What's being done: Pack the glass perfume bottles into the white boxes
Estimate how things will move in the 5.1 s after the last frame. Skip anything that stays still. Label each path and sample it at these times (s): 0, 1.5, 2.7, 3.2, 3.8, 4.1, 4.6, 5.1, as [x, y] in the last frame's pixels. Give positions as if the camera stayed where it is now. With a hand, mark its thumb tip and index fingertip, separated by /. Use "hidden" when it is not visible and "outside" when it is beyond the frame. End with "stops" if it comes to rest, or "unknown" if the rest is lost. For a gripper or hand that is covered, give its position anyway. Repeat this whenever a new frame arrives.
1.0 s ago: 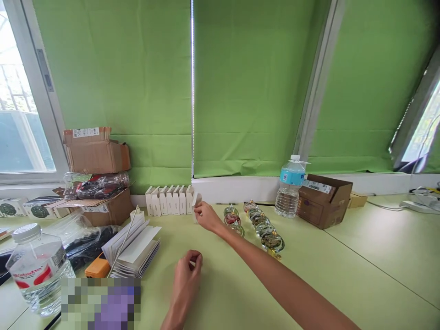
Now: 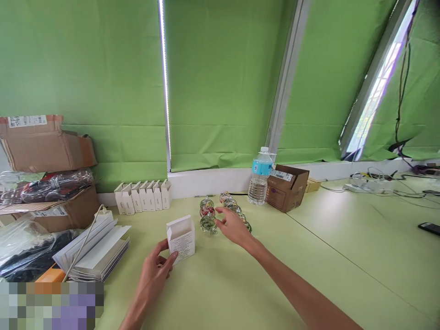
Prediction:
white folded cardboard insert: [104, 247] [104, 247] [102, 234] [138, 239] [194, 273] [199, 268] [195, 261] [195, 276]
left hand: [179, 251]/[176, 241] [161, 243]/[166, 240] [108, 253]/[95, 247] [109, 250]/[114, 239] [168, 279]/[169, 276] [187, 292]/[195, 278] [193, 280]/[201, 266] [169, 259]/[164, 241]
right hand: [217, 218]/[215, 210] [204, 210]/[201, 204] [192, 244]/[184, 239] [185, 257]/[179, 256] [208, 254]/[196, 255] [210, 256]/[202, 260] [213, 248]/[200, 251] [205, 286]/[201, 271]

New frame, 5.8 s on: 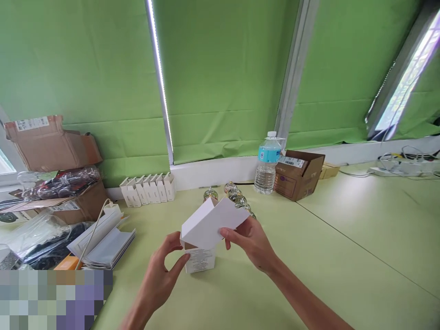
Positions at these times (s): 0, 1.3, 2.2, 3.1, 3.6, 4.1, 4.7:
small white perfume box: [199, 258] [204, 264] [202, 261] [177, 230] [178, 222] stops
white folded cardboard insert: [214, 224] [207, 236] [197, 241] [174, 218] hidden hidden hidden
left hand: [186, 252]/[185, 234] [190, 262]/[192, 252] [186, 260]/[183, 241] [178, 243]/[175, 231] [180, 236]/[174, 227] [217, 215]/[212, 205] [217, 215]/[214, 209]
right hand: [221, 231]/[219, 221] [219, 237]/[213, 216] [218, 244]/[207, 235] [224, 227]/[219, 219] [223, 234]/[218, 226] [226, 235]/[217, 228] [232, 231]/[225, 236]

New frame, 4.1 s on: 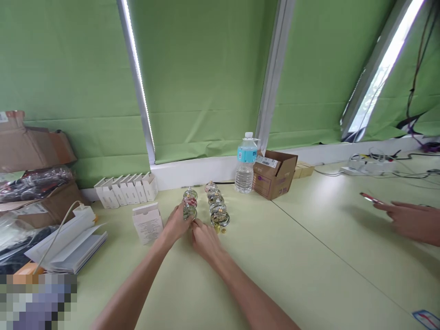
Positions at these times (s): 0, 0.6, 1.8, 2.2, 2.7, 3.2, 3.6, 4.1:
round clear glass perfume bottle: [190, 212] [188, 215] [188, 244] stops
small silver spray nozzle: hidden hidden [190, 223] [187, 232] [186, 233] stops
left hand: [191, 216]/[188, 206] [191, 215]/[189, 210] [190, 245]/[190, 236] [189, 245]/[188, 235] [188, 247]/[189, 236] stops
right hand: [198, 235]/[191, 229] [204, 231]/[198, 236] [193, 226]/[186, 220] [189, 232]/[179, 226] [188, 235]/[178, 227] [185, 236]/[179, 225] [184, 238]/[181, 229] [189, 237]/[180, 230]

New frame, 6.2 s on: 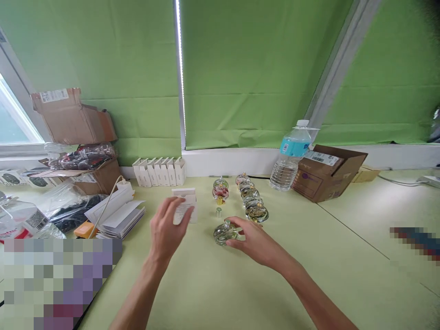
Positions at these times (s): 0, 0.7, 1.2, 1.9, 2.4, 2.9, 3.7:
small white perfume box: [186, 206] [199, 214] [218, 228] [219, 223] [219, 222] [221, 222] [208, 220]
round clear glass perfume bottle: [225, 234] [225, 216] [228, 214] [223, 224] [222, 226] hidden hidden
small silver spray nozzle: [232, 226] [239, 208] [244, 214] [226, 224] [228, 228] hidden hidden
left hand: [191, 210]/[186, 200] [192, 213]/[193, 211] [212, 227]/[220, 222] [213, 230]/[216, 213] [214, 231]/[218, 215] [215, 232]/[221, 217] [201, 219]/[202, 207]
right hand: [230, 238]/[226, 222] [234, 221]/[231, 215] [238, 220]/[235, 206] [229, 233]/[223, 220] [230, 235]/[223, 228] [222, 236]/[225, 231] [241, 217]/[233, 204]

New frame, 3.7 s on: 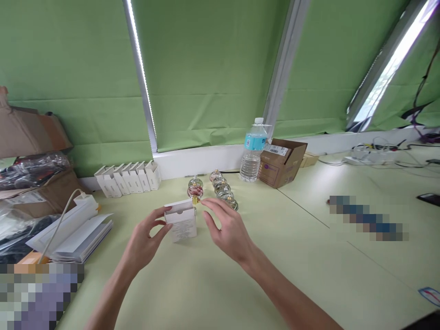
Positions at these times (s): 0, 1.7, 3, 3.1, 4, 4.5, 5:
right hand: [207, 214]/[199, 202] [195, 213]/[193, 214] [192, 223]/[191, 232] [193, 221]/[192, 230] [186, 220]/[186, 225] [200, 200]/[203, 217] [194, 221]/[193, 217]

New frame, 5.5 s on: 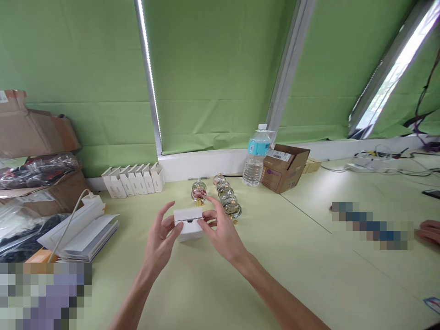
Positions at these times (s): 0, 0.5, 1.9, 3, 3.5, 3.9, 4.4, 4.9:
small white perfume box: [189, 225] [189, 228] [185, 228] [177, 190] [176, 176] stops
left hand: [184, 223]/[176, 203] [179, 226]/[185, 218] [183, 237]/[181, 212] [176, 194]/[174, 191] [176, 180]/[173, 179] [175, 183]/[172, 182] [174, 207]/[173, 206] [163, 210]/[166, 213]
right hand: [202, 220]/[203, 200] [198, 222]/[192, 214] [187, 247]/[183, 228] [182, 262]/[184, 268] unknown

